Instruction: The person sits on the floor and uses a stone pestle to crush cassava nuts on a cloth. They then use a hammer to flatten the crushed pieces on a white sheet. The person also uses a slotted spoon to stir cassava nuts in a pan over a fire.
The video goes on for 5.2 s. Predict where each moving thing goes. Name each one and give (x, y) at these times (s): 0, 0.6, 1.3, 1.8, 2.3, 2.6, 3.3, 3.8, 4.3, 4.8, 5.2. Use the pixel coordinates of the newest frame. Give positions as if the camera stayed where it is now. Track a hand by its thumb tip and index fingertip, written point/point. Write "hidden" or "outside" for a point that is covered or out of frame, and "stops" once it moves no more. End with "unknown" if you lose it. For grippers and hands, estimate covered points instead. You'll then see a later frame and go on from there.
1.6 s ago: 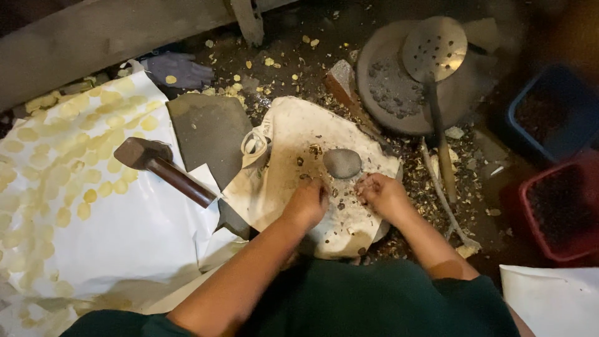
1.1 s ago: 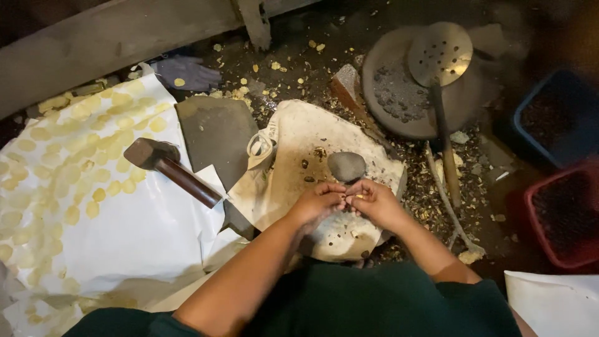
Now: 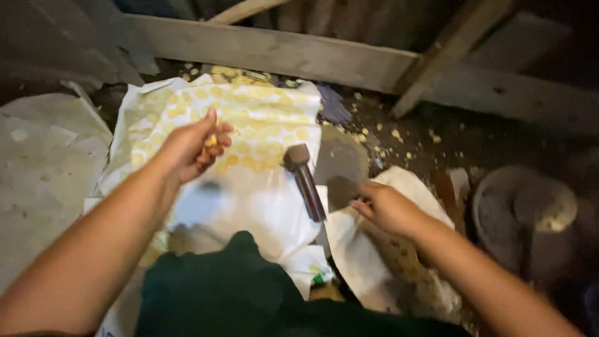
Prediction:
square-headed hammer: (304, 178) (328, 200) (311, 174) (315, 171) (324, 164) (328, 166) (293, 172) (372, 122) (323, 136) (330, 131) (329, 137)
left hand: (212, 109)/(229, 128) (262, 169)/(269, 167) (271, 172)/(275, 162) (283, 196)/(280, 177) (279, 172)/(288, 161) (273, 167)/(277, 150) (259, 174)/(262, 171) (300, 141)/(303, 125) (259, 154)/(248, 133) (263, 154)/(253, 132) (287, 226)/(298, 198)
right hand: (354, 205)/(358, 203) (319, 209)/(333, 211) (301, 180)/(319, 184) (305, 179)/(322, 183) (304, 173)/(321, 177) (310, 186)/(324, 187) (286, 182)/(302, 181) (341, 139)/(353, 138) (308, 143)/(326, 145) (313, 140)/(332, 140) (317, 145)/(327, 151)

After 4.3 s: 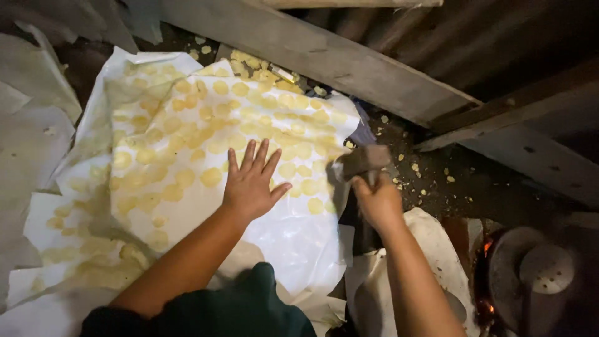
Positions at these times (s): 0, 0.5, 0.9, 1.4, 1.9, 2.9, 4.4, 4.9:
square-headed hammer: (367, 173) (377, 169) (372, 174) (336, 208) (339, 213) stops
slotted metal spoon: (532, 292) (532, 292) (532, 292) (532, 292) (541, 306) outside (563, 336) (552, 316)
white sheet with yellow chips: (234, 178) (239, 171) (243, 177) (246, 159) stops
left hand: (291, 185)/(279, 153) (298, 186)/(285, 152) (314, 278)/(330, 243) (306, 280)/(318, 271) (381, 293)/(414, 303) (422, 325)/(431, 296) stops
right hand: (352, 181)/(367, 183) (359, 178)/(376, 179) (359, 183)/(367, 190) (332, 233)/(346, 228) outside outside outside outside

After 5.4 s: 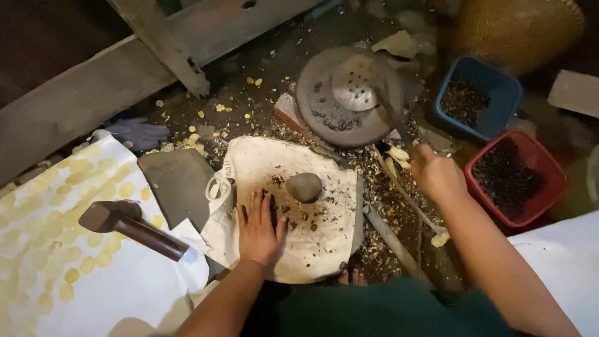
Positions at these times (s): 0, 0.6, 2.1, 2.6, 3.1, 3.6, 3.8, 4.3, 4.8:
thin forked branch: (404, 194) (411, 190) (413, 180) (424, 169) (423, 180) (422, 166) (426, 161) (438, 166) (438, 166)
right hand: (413, 165)/(415, 147) (401, 184)/(410, 187) (395, 181)/(403, 185) (400, 160)/(414, 166) (407, 178)/(409, 178) (416, 162)/(425, 158) (405, 171)/(410, 174) (374, 184)/(369, 180) (365, 184)/(366, 180)

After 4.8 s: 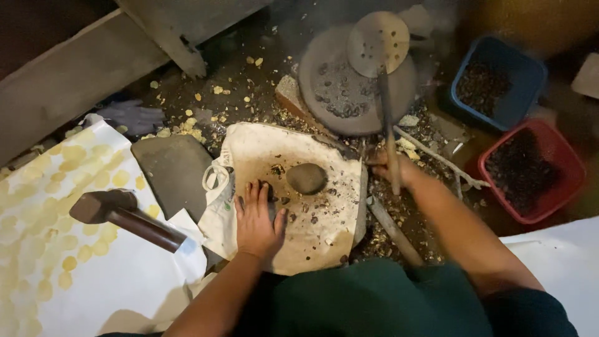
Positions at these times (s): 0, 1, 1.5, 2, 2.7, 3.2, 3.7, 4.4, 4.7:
slotted metal spoon: (383, 81) (398, 85) (392, 81) (378, 99) (404, 84) (391, 91) (389, 108) (362, 107) (350, 112)
left hand: (285, 210)/(267, 185) (300, 223)/(291, 191) stops
right hand: (369, 173)/(370, 167) (420, 171)/(426, 136) (401, 164)/(410, 132) (408, 160)/(410, 143) (412, 162)/(429, 147) (402, 175)/(418, 157) (424, 172)/(428, 156) (407, 167)/(408, 153) (402, 171)/(401, 157)

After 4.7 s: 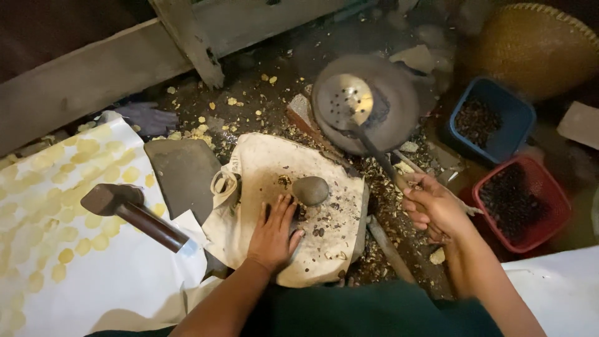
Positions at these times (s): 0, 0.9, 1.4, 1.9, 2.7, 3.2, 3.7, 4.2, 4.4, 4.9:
slotted metal spoon: (358, 133) (360, 133) (364, 129) (330, 143) (365, 114) stops
round grey stone pestle: (311, 190) (311, 190) (311, 190) (311, 190) (306, 191) (295, 195) (298, 194) (307, 192) (316, 194) (325, 206)
small roasted nuts: hidden hidden (346, 111) (280, 140) (274, 210) (270, 207) (278, 206) (286, 205) (286, 205) hidden
left hand: (304, 232)/(296, 203) (304, 232)/(296, 203) (304, 231)/(296, 202) (248, 147)/(269, 142) (280, 209)/(276, 205) (272, 208)/(270, 204) (275, 207)/(274, 205) (275, 207)/(274, 204) (275, 206)/(274, 204) (265, 196)/(267, 195)
right hand: (405, 190)/(404, 177) (405, 191)/(404, 174) (405, 189)/(406, 174) (400, 215)/(399, 188) (306, 210)/(295, 187) (288, 210)/(290, 185) (290, 205)/(295, 187) (301, 208)/(307, 189) (311, 208)/(317, 187) (292, 210)/(293, 205)

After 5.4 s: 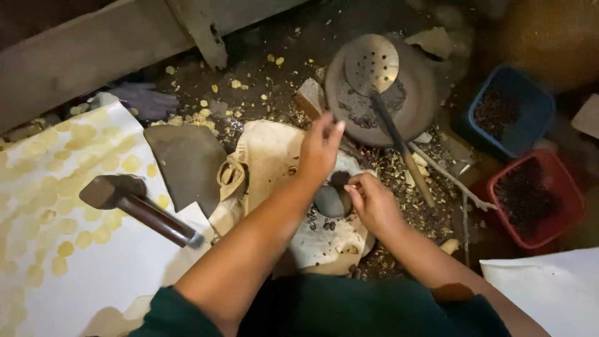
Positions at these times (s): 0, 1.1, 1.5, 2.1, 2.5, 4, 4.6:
square-headed hammer: (134, 206) (117, 199) (81, 227) (66, 246) (57, 254) (113, 218) (128, 223)
white sheet with yellow chips: (80, 225) (80, 225) (80, 225) (80, 225) (80, 225) (16, 276) outside
left hand: (344, 122)/(332, 118) (114, 244)/(120, 237) (122, 236)/(116, 234) (87, 262)/(81, 256) (85, 264)/(80, 259) (76, 237)/(56, 209) (152, 266)/(144, 226)
right hand: (346, 189)/(349, 182) (123, 210)/(146, 186) (103, 238)/(129, 225) (97, 244)/(125, 221) (101, 247)/(128, 226) (161, 202)/(187, 193) (400, 166)/(426, 167)

